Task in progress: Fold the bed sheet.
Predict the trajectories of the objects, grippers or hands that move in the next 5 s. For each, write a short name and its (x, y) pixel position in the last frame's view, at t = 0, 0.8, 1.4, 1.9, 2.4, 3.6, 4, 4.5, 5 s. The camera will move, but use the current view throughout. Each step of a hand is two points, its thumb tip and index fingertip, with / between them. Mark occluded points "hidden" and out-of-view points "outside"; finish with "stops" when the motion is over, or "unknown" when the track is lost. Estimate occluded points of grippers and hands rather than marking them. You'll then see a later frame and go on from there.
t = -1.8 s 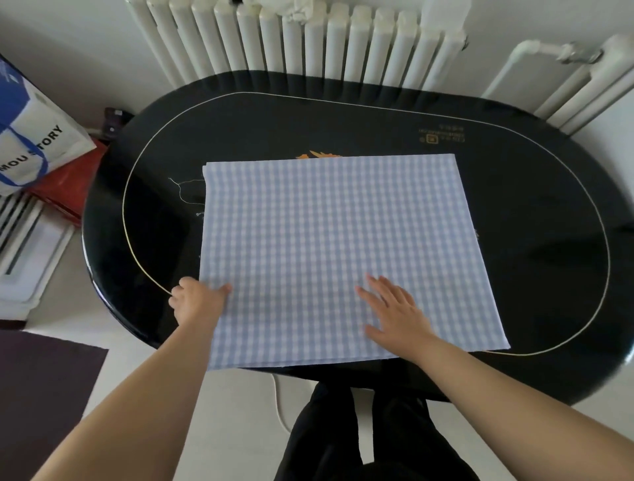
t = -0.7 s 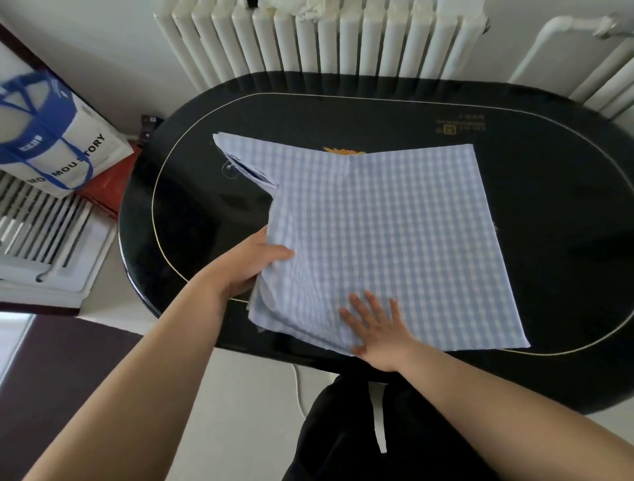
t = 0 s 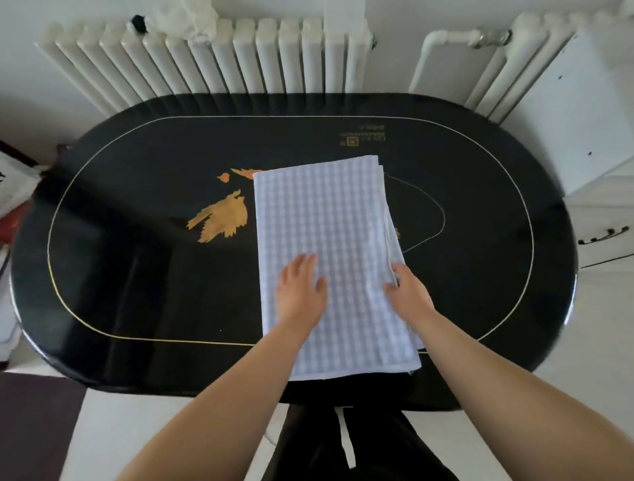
blue checkered bed sheet: (330, 268) (337, 259) (337, 261) (337, 261) (329, 229) (342, 315) stops
left hand: (324, 275)/(315, 254) (288, 307)/(267, 290) (343, 344)/(339, 309) (305, 325)/(304, 295) (274, 299)/(271, 304) (278, 327)/(265, 360) (261, 336)/(294, 315) (268, 344)/(286, 308) (267, 347)/(287, 309)
right hand: (386, 283)/(388, 270) (398, 286)/(412, 283) (406, 313)/(414, 269) (423, 315)/(394, 297) (400, 257)/(396, 255) (377, 353)/(377, 329) (397, 351)/(387, 321) (422, 382)/(408, 335) (424, 383)/(413, 329)

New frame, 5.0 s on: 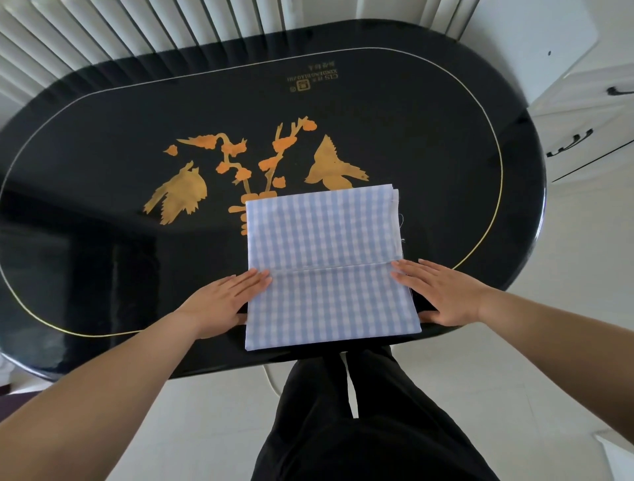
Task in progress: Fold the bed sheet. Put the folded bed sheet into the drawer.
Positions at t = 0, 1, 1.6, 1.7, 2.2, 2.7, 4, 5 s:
blue checkered bed sheet: (327, 266) (356, 295) (359, 292) (357, 291) (367, 299) (363, 303) outside outside
white drawer with black handle: (606, 93) (606, 93) (606, 93) (606, 93) (606, 93) (606, 93) (606, 93) outside
left hand: (254, 314)/(265, 273) (287, 327)/(279, 330) (281, 297)/(278, 315) (279, 295)/(278, 314) (324, 286)/(308, 259) (348, 275)/(331, 262) outside outside
right hand: (411, 315)/(393, 267) (448, 298)/(449, 317) (429, 289)/(438, 280) (426, 279)/(439, 277) (432, 283)/(438, 290) (379, 278)/(380, 249) outside outside

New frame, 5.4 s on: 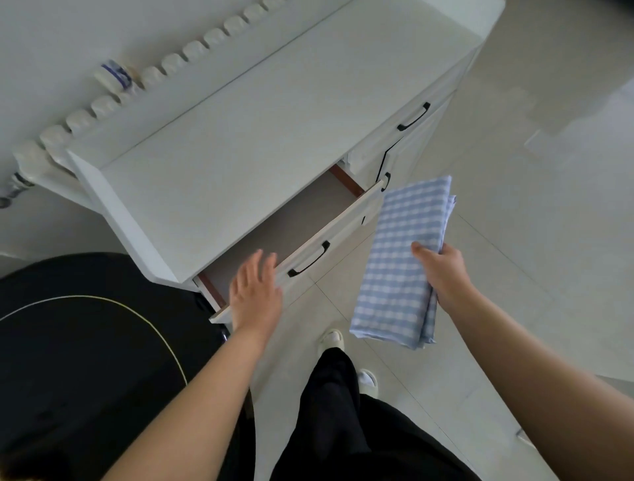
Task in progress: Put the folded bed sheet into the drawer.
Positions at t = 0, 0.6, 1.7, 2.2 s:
blue checkered bed sheet: (402, 263) (368, 254) (278, 230) hidden
white drawer with black handle: (302, 250) (291, 262) (304, 261) (273, 233)
left hand: (277, 289)/(274, 261) (250, 320)/(265, 305) (241, 322)/(203, 296) (187, 278)/(139, 243)
right hand: (413, 242)/(414, 245) (398, 231)/(393, 236) (325, 255)/(322, 248) (282, 210)/(280, 203)

